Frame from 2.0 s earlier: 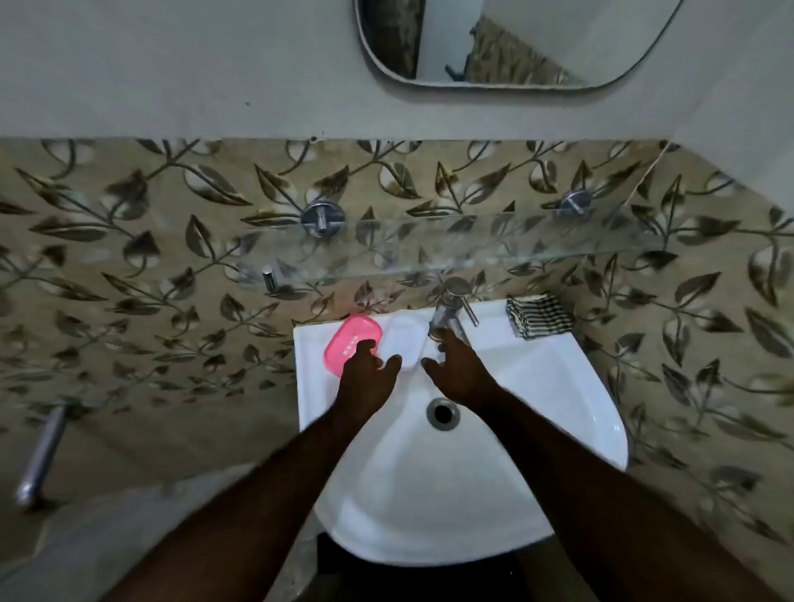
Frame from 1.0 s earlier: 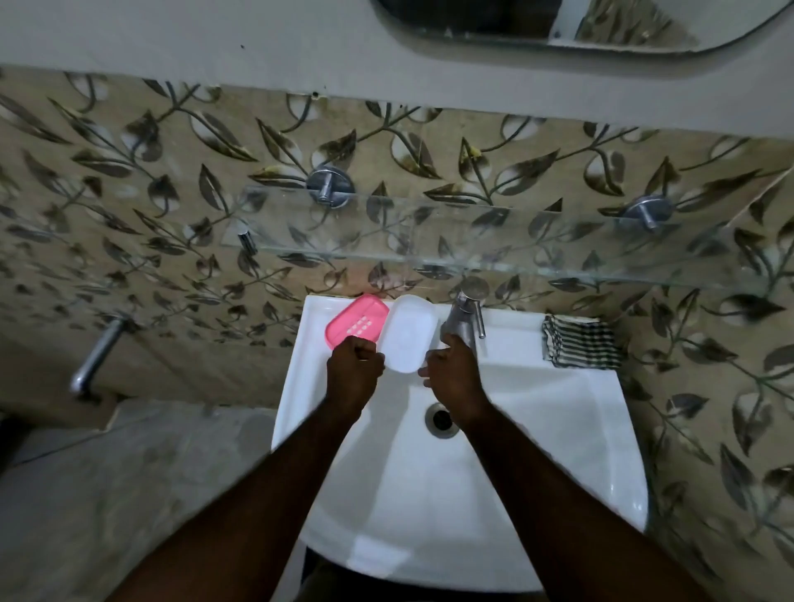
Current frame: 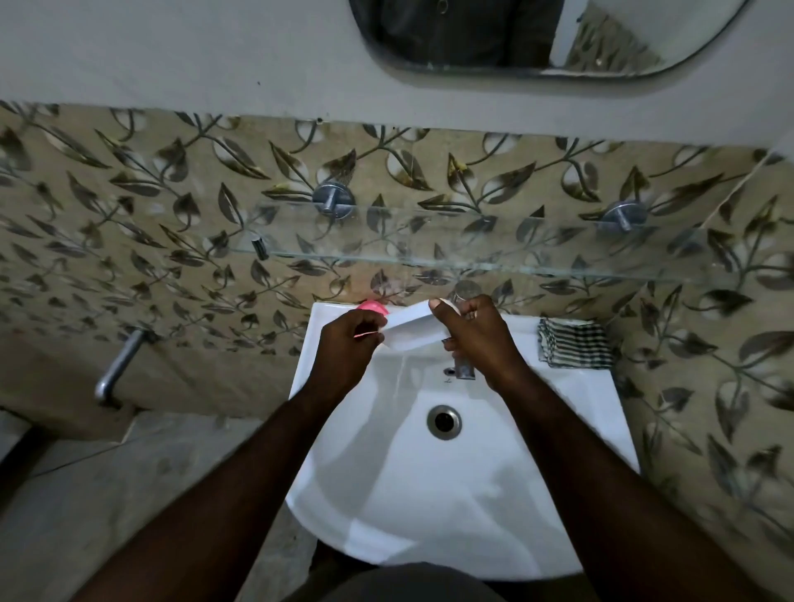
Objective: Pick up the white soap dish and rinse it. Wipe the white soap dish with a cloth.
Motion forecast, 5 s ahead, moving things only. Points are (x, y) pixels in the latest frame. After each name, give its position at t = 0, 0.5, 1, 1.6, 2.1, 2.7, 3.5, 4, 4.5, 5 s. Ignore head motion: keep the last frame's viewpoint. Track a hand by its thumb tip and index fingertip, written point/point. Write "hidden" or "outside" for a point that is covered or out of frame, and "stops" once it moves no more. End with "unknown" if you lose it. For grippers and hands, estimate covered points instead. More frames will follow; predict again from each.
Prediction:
white soap dish: (414, 324) (408, 318) (424, 316) (435, 301) (435, 328) (505, 329) (499, 315) (521, 348) (478, 337) (404, 328)
checkered cloth: (576, 344) (576, 344) (576, 344) (576, 344) (576, 344) (576, 344) (584, 338) (581, 345) (556, 345) (470, 325)
left hand: (374, 340)/(381, 324) (365, 322)/(367, 302) (326, 300)/(340, 297) (338, 306)/(351, 309) (433, 316)/(437, 303) (502, 298)/(518, 313) (488, 285)/(510, 302) (522, 317)/(529, 328) (479, 305)/(494, 314) (376, 282)/(427, 293)
right hand: (430, 298)/(455, 312) (419, 308)/(425, 315) (430, 317)/(443, 313) (441, 289)/(454, 297) (449, 307)/(458, 313) (549, 381)/(562, 380) (563, 332)/(564, 330) (600, 336)/(577, 323) (553, 336)/(548, 319) (471, 320)/(462, 300)

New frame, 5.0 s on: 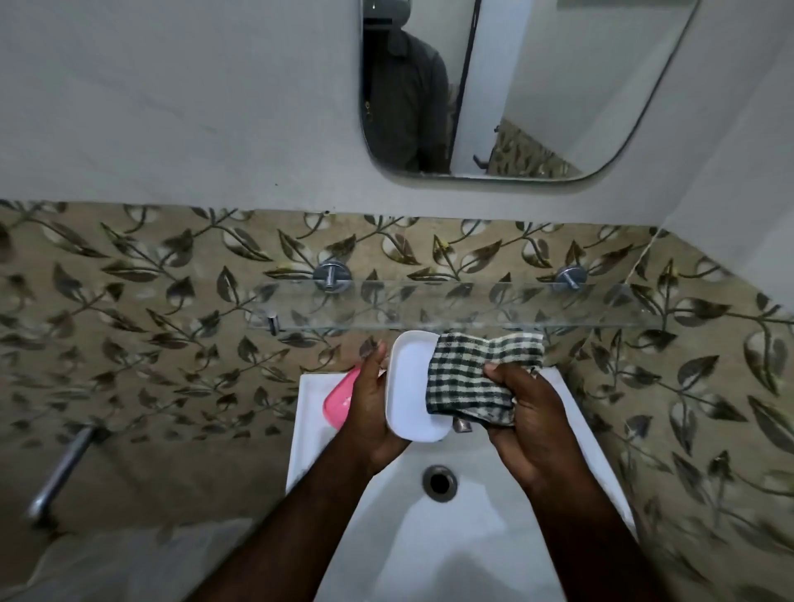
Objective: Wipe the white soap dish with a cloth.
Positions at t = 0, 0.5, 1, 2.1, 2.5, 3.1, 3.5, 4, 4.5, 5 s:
white soap dish: (418, 386) (425, 387) (436, 371) (417, 382) (419, 384) (422, 387) (411, 394) (404, 377) (417, 393) (417, 384)
checkered cloth: (480, 376) (471, 373) (477, 375) (457, 356) (452, 365) (451, 349) (439, 375) (419, 406) (433, 382) (439, 360)
left hand: (389, 347)/(434, 352) (432, 352)/(450, 345) (440, 352)/(457, 340) (419, 343)/(439, 340) unknown
right hand: (484, 371)/(472, 355) (447, 362)/(442, 346) (448, 375)/(440, 365) (436, 346)/(425, 338) (427, 362)/(426, 344) (425, 361)/(426, 337) (411, 387)/(410, 364) (393, 414)/(394, 395) (416, 390)/(411, 372) (415, 376)/(412, 355)

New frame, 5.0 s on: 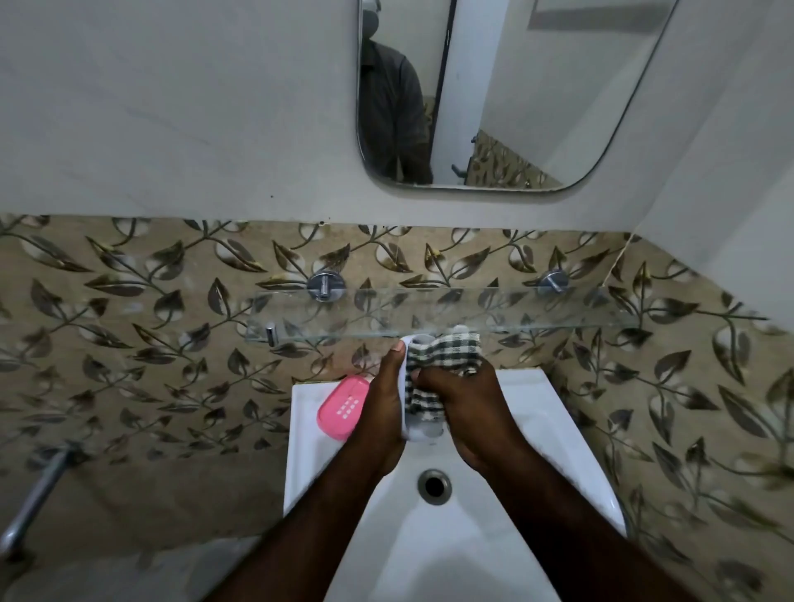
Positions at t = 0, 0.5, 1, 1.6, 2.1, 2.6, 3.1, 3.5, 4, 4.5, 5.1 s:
white soap dish: (418, 387) (404, 383) (401, 394) (417, 390) (406, 393) (415, 396) (407, 390) (412, 392) (410, 389) (411, 407) (395, 398)
checkered cloth: (440, 364) (421, 395) (436, 390) (417, 420) (404, 442) (410, 456) (418, 413) (416, 421) (408, 431) (404, 468) (417, 412)
left hand: (402, 346)/(440, 350) (386, 346)/(433, 359) (382, 363)/(414, 366) (406, 375)/(429, 386) (390, 371)/(407, 376) (403, 371)/(420, 381) (384, 377)/(417, 378) (401, 381)/(421, 388) (400, 374)/(415, 381) (402, 384)/(409, 393) (393, 393)/(424, 392)
right hand: (417, 380)/(414, 360) (407, 417)/(397, 393) (429, 402)/(422, 377) (390, 445)/(391, 429) (392, 455)/(390, 448) (420, 459)/(416, 448) (396, 428)/(392, 409) (394, 442)/(397, 432) (391, 448)/(388, 442) (410, 469)/(401, 457) (384, 441)/(395, 398)

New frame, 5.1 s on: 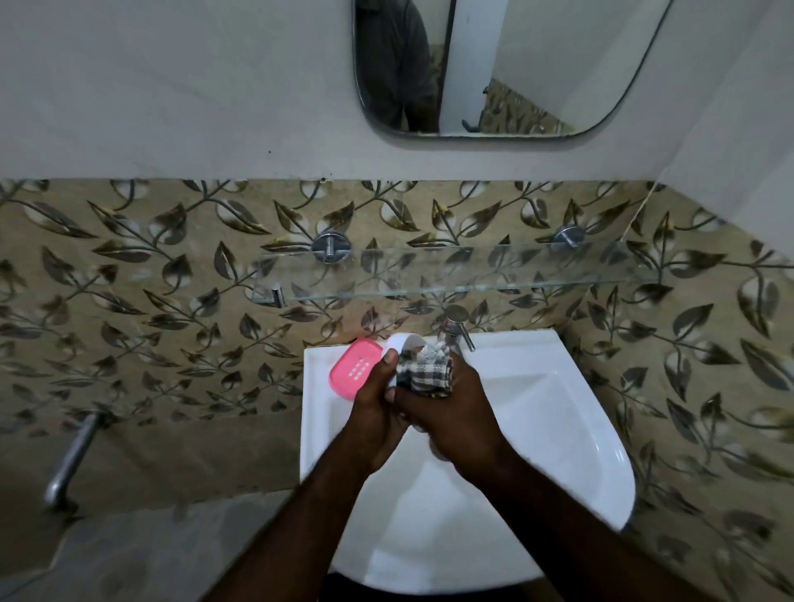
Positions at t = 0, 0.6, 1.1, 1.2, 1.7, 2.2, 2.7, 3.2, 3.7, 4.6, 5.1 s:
white soap dish: (402, 357) (394, 381) (400, 348) (400, 359) (397, 350) (400, 350) (401, 337) (399, 329) (396, 347) (410, 361) (405, 359)
checkered cloth: (424, 370) (412, 379) (398, 373) (398, 404) (415, 400) (415, 395) (406, 363) (396, 363) (410, 404) (416, 387) (410, 388)
left hand: (401, 353)/(431, 351) (391, 358)/(431, 361) (377, 346)/(419, 355) (368, 341)/(403, 342) (368, 325)/(406, 329) (375, 326)/(409, 331) (381, 330)/(423, 337) (377, 323)/(413, 343) (367, 315)/(412, 335) (398, 341)/(423, 352) (394, 344)/(422, 359)
right hand: (392, 398)/(402, 357) (388, 405)/(385, 383) (383, 396)/(370, 362) (400, 408)/(391, 391) (419, 408)/(409, 388) (416, 399)/(406, 378) (391, 377)/(391, 357) (378, 381)/(388, 361) (398, 408)/(404, 386) (392, 411)/(402, 399) (395, 413)/(399, 393)

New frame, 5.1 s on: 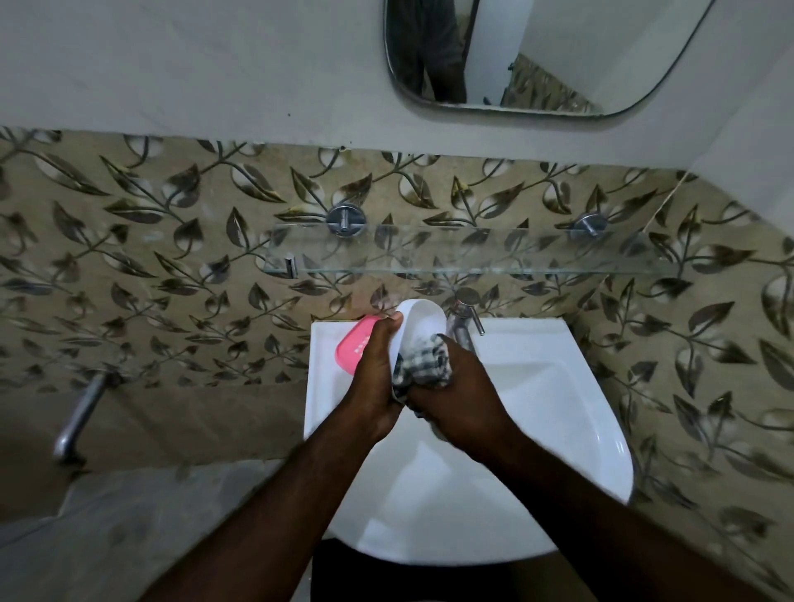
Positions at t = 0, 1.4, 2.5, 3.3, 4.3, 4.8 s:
white soap dish: (417, 338) (416, 365) (432, 351) (432, 337) stops
checkered cloth: (422, 366) (426, 342) (438, 341) (444, 355) (485, 351) (500, 341)
left hand: (407, 321)/(435, 338) (392, 323)/(436, 327) (415, 299)/(456, 314) (412, 293)/(448, 316) (448, 308)/(445, 307) (423, 330)/(426, 317)
right hand: (405, 390)/(410, 370) (422, 350)/(421, 331) (432, 346)/(430, 334) (420, 375)/(442, 361) (450, 337)/(442, 323) (463, 330)/(465, 325)

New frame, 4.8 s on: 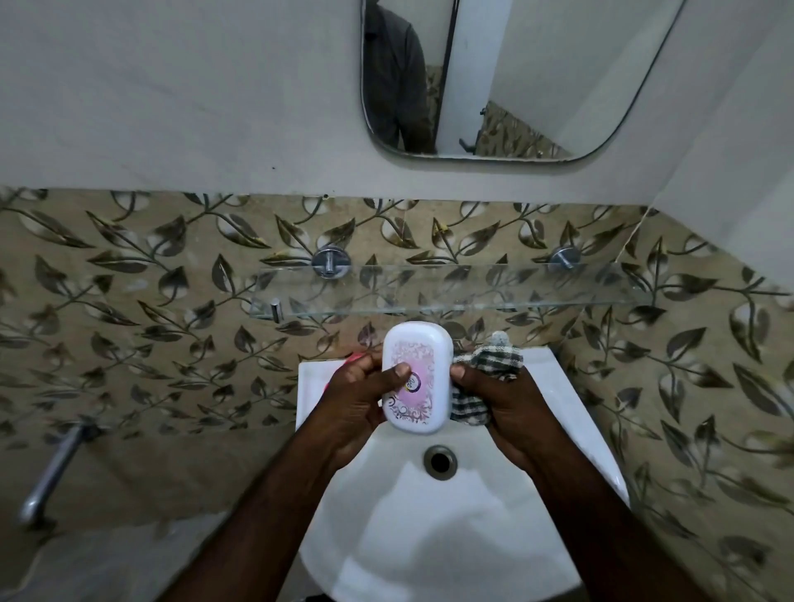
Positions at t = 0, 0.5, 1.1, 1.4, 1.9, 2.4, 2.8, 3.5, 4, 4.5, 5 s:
white soap dish: (417, 377) (412, 377) (394, 388) (387, 393) (403, 388) (388, 401) (387, 400) (378, 393) (371, 389) (388, 385) (377, 366)
checkered cloth: (485, 379) (478, 361) (433, 406) (419, 414) (450, 385) (413, 429) (417, 425) (393, 432) (403, 411) (441, 359) (441, 354)
left hand: (409, 371)/(412, 356) (433, 403)/(440, 371) (429, 399)/(440, 375) (426, 392)/(438, 377) (427, 404)/(431, 384) (433, 390)/(452, 372) (429, 400)/(452, 371) (362, 401)/(376, 389) (400, 395)/(405, 384) (374, 353)/(379, 322) (358, 345)/(388, 334)
right hand: (449, 370)/(451, 363) (446, 364)/(464, 347) (417, 388)/(404, 359) (410, 404)/(394, 359) (432, 385)/(426, 332) (413, 415)/(397, 359) (410, 404)/(393, 357) (393, 407)/(371, 371) (389, 397)/(372, 350) (398, 376)/(417, 336) (410, 362)/(425, 303)

